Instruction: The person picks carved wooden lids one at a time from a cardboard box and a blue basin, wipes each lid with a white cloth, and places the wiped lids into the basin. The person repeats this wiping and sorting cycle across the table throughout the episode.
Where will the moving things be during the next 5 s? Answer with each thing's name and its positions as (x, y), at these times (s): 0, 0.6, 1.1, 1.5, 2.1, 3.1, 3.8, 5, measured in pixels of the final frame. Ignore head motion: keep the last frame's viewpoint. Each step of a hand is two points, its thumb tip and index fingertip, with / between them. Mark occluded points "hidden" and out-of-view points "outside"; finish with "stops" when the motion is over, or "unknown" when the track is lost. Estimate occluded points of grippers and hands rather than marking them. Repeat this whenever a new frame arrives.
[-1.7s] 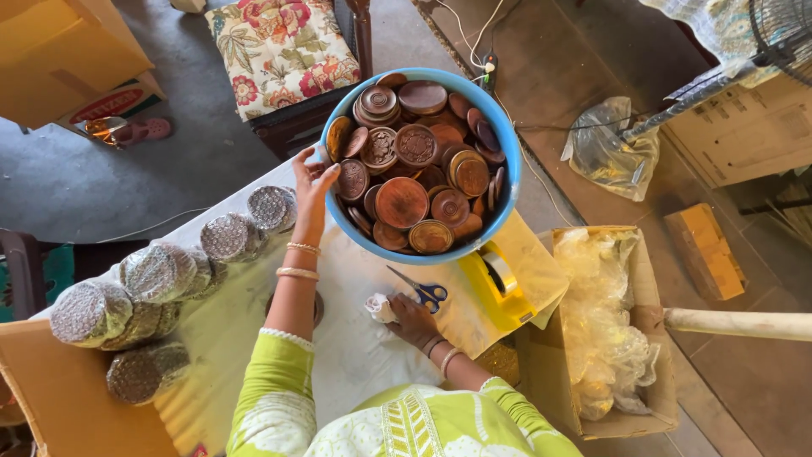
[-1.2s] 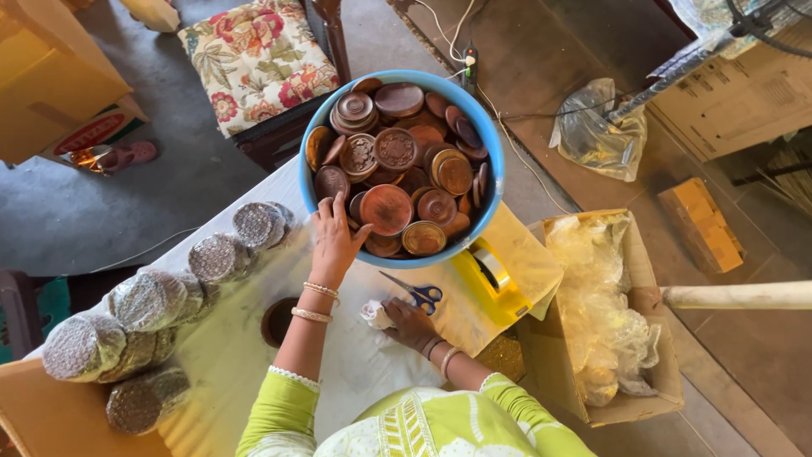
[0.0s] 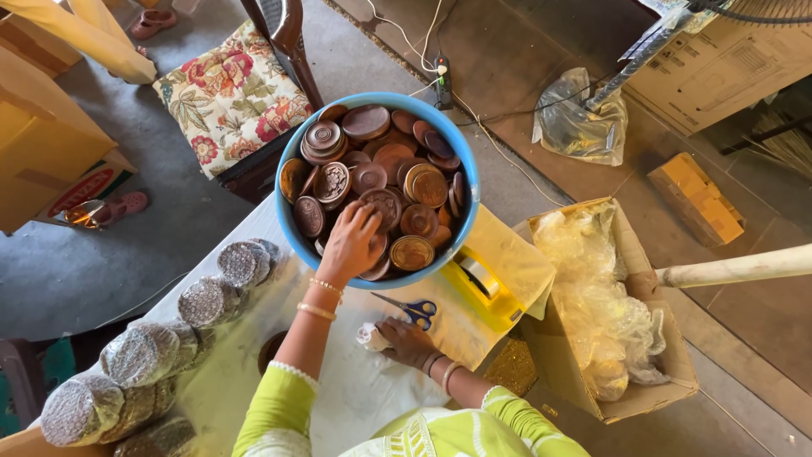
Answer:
white cloth: (372, 336) (370, 338) (372, 337) (371, 339) (372, 339) (373, 333) (314, 357) (331, 357)
plain brown wooden disc: hidden hidden (387, 154) (370, 202) hidden (350, 245) (340, 379) (328, 393)
dark carved wooden lid: (379, 209) (376, 233) stops
left hand: (377, 241)/(378, 217) (400, 177)/(385, 139) (384, 164)/(378, 154) (363, 223)/(364, 219) (384, 186)/(375, 158) (319, 236)/(324, 244) (329, 373)/(331, 364) (313, 397)/(314, 382)
right hand: (382, 352)/(378, 325) (379, 353)/(375, 326) (380, 353)/(377, 325) (382, 353)/(378, 326) (380, 353)/(377, 327) (381, 348)/(379, 323) (310, 361)/(313, 344) (323, 369)/(320, 361)

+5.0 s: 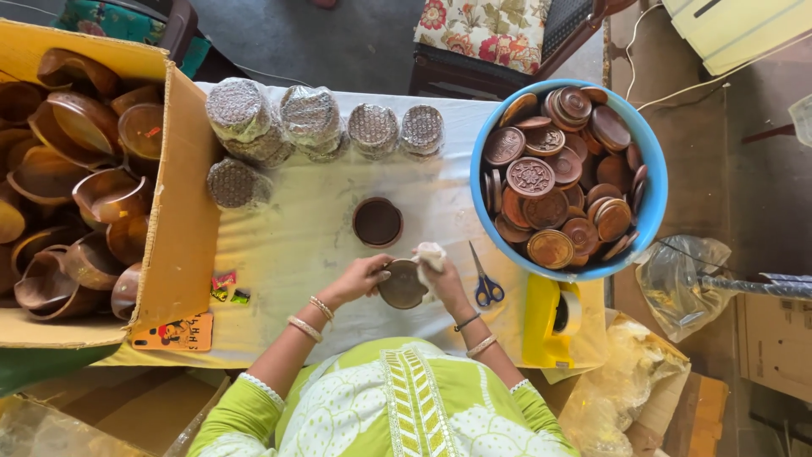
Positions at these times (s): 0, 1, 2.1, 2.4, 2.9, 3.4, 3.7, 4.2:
white cloth: (429, 261) (430, 292) (441, 295) stops
plain brown wooden disc: (402, 283) (378, 230) stops
golden brown wooden disc: hidden hidden hidden hidden hidden hidden (599, 171) (575, 190)
left hand: (389, 275)/(396, 264) (365, 227)/(355, 233) (529, 194)/(539, 171) (590, 178)/(599, 170) (595, 173)/(600, 171) (598, 181)/(608, 184) (612, 175)/(616, 175) (570, 178)/(576, 166)
right hand: (417, 264)/(415, 255) (435, 266)/(437, 268) (442, 277)/(450, 269) stops

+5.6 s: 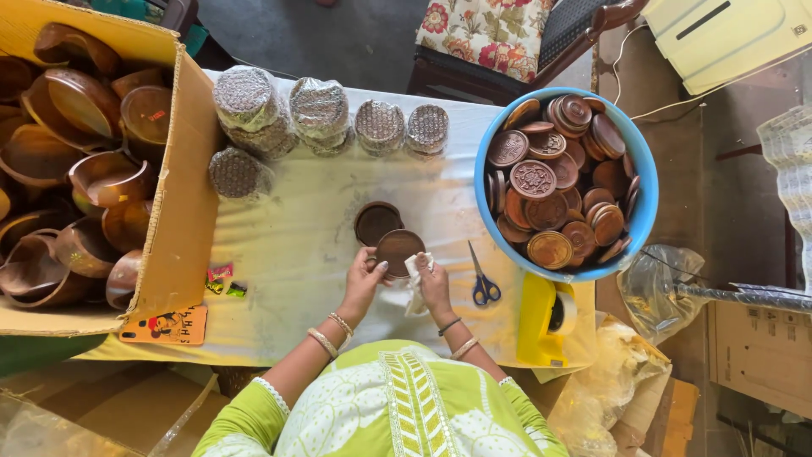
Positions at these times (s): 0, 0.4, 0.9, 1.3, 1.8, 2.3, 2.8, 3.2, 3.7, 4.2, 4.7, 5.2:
white cloth: (410, 284) (422, 273) (424, 277) (444, 285) (448, 293) (449, 291) (449, 294) (449, 296) (449, 300) (452, 292) stops
golden brown wooden disc: (400, 253) (380, 226) (384, 222) (386, 226) (386, 226) (386, 226) (386, 226) (386, 226) (386, 226) hidden hidden hidden
large smooth dark wooden disc: (608, 135) (608, 135) (608, 135) (608, 135) (608, 135) (608, 135) (608, 135) (608, 135) (608, 135) (608, 135) (614, 138) (624, 135)
left hand: (386, 263)/(383, 254) (365, 232)/(353, 225) (369, 227)/(363, 226) (379, 239)/(373, 229) (508, 212)/(522, 205) (595, 182)/(601, 179) (625, 186)/(621, 166) (620, 191)/(626, 166) (620, 194)/(628, 170) (602, 183)/(613, 183) (606, 137)/(611, 135) (622, 145)/(620, 139)
right hand: (419, 256)/(414, 274) (433, 246)/(429, 248) (430, 255)/(430, 254) (447, 269)/(455, 266) (452, 278)/(460, 271) (450, 278)/(460, 271) (453, 288)/(462, 270) (450, 280)/(458, 274) (450, 280)/(462, 270) (453, 277)/(461, 270) stops

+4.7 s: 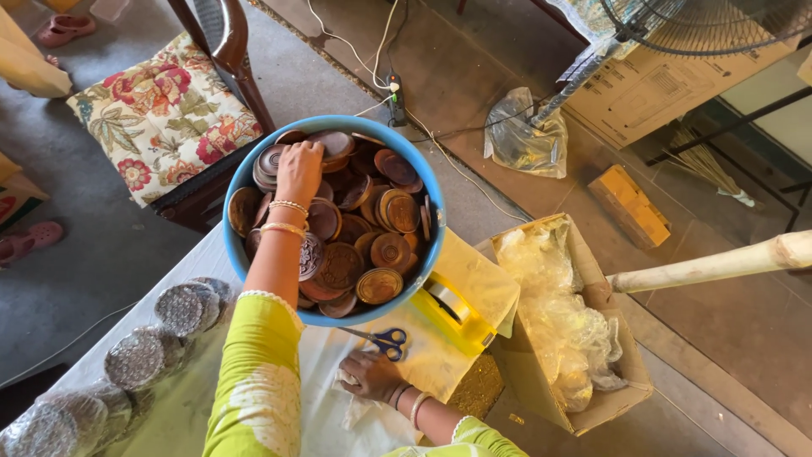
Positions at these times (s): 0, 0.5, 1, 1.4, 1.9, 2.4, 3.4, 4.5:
white cloth: (353, 395) (353, 392) (351, 392) (352, 394) (354, 392) (354, 393) (354, 399) (290, 449)
dark reddish wooden disc: hidden hidden hidden hidden hidden (338, 150) (306, 193) (297, 419)
large smooth dark wooden disc: (330, 145) (321, 149) (358, 222) (355, 237) (364, 247) stops
carved orange-brown wooden lid: hidden (329, 182) (356, 198) (357, 210) stops
left hand: (318, 157)/(318, 152) (320, 169)/(316, 163) (333, 237)/(349, 216) (330, 259)/(356, 241) (317, 182)/(323, 170) (334, 155)/(336, 149) (287, 181)/(286, 173) (267, 446)/(279, 429)
right hand: (340, 382)/(344, 369) (341, 381)/(346, 369) (342, 380)/(346, 368) (342, 380)/(345, 368) (342, 380)/(346, 367) (342, 380)/(347, 368) (341, 382)/(344, 370) outside

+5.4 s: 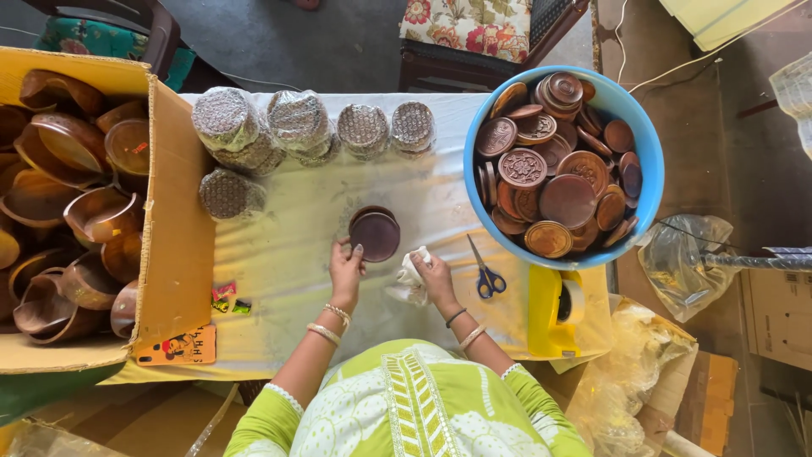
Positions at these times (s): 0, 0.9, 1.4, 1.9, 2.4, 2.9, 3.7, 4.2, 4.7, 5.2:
white cloth: (410, 278) (399, 264) (444, 281) (448, 290) stops
dark reddish wooden disc: (374, 236) (374, 231) (399, 213) (596, 167) (622, 148) stops
small ringed wooden lid: (563, 88) (563, 88) (563, 88) (563, 88) (563, 88) (575, 92) (581, 131) (631, 138) (648, 139) (648, 139)
reddish orange wooden disc: hidden hidden hidden hidden hidden hidden (593, 97) (593, 97) (594, 100) (608, 86)
left hand: (361, 246)/(355, 237) (357, 229)/(346, 228) (380, 216)/(372, 205) (577, 158)/(594, 144) (607, 157)/(633, 150) (589, 118)/(598, 81) (602, 127)/(594, 120) (626, 134)/(645, 117) (577, 126)/(580, 92) (593, 73)/(591, 72)
right hand: (412, 254)/(411, 260) (392, 261)/(391, 236) (445, 274)/(447, 260) (446, 286)/(449, 267) stops

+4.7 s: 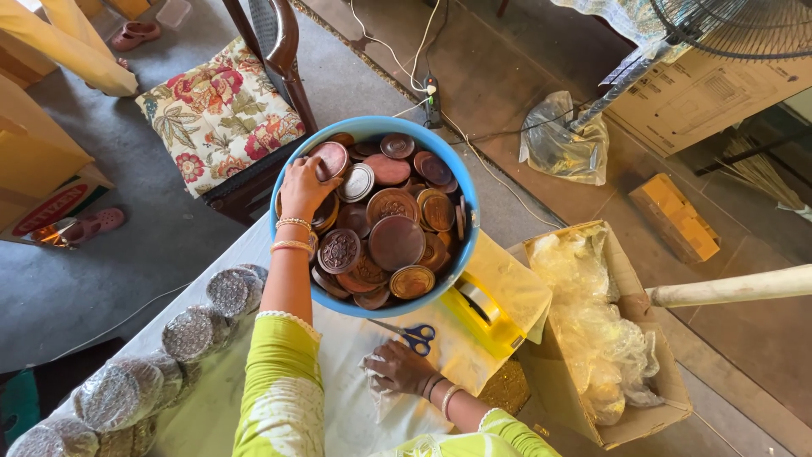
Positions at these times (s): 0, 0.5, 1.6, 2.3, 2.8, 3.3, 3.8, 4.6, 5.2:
white cloth: (377, 382) (377, 380) (379, 380) (381, 380) (378, 379) (379, 378) (378, 383) (284, 443) (310, 434)
reddish orange wooden disc: (327, 160) (326, 142) (399, 148) stops
small tan ringed wooden lid: hidden (321, 173) (330, 161) (304, 142) (354, 200) (357, 191) stops
plain grey-brown wooden disc: hidden hidden hidden (326, 166) (326, 166) (333, 158) (306, 249) (294, 411) (278, 414)
left hand: (340, 182)/(318, 158) (306, 144)/(306, 144) (329, 165)/(323, 156) (295, 142)/(290, 137) (360, 214)/(350, 222) (349, 166)/(329, 156) (285, 238)/(287, 229) (278, 415)/(294, 380) (261, 433)/(272, 415)
right hand: (373, 383)/(365, 362) (377, 382)/(366, 362) (379, 382)/(368, 362) (378, 382)/(368, 360) (376, 381)/(368, 359) (377, 378)/(368, 359) (375, 381)/(365, 364) (281, 452)/(260, 435) (298, 421)/(297, 412)

